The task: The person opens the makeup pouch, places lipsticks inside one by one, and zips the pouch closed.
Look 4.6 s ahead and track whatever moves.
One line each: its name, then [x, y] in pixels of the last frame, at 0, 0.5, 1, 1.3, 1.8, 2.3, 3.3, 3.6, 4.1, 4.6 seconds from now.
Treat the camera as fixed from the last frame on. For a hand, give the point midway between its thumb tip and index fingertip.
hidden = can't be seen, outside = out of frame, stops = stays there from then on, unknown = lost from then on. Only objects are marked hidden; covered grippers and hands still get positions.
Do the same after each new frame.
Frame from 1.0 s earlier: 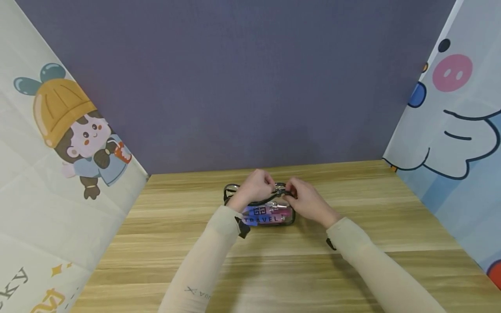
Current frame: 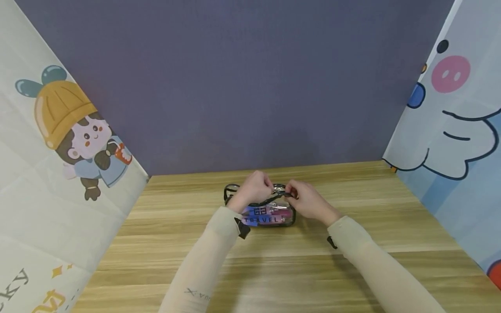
left hand: [267, 195] [272, 194] [274, 192] [272, 192] [270, 194] [269, 194] [272, 191] [268, 190] [258, 189] [259, 189]

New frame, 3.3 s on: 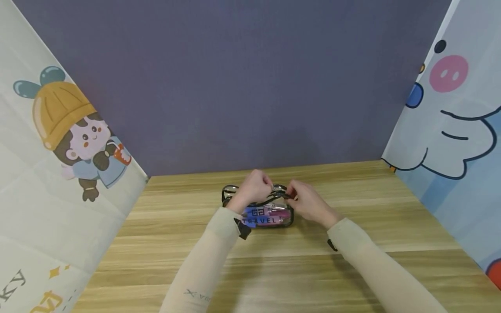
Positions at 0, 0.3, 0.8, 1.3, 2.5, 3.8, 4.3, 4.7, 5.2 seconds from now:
left hand: [270, 192] [266, 190] [256, 189] [257, 189] [245, 188] [219, 188] [217, 190] [215, 193] [214, 195]

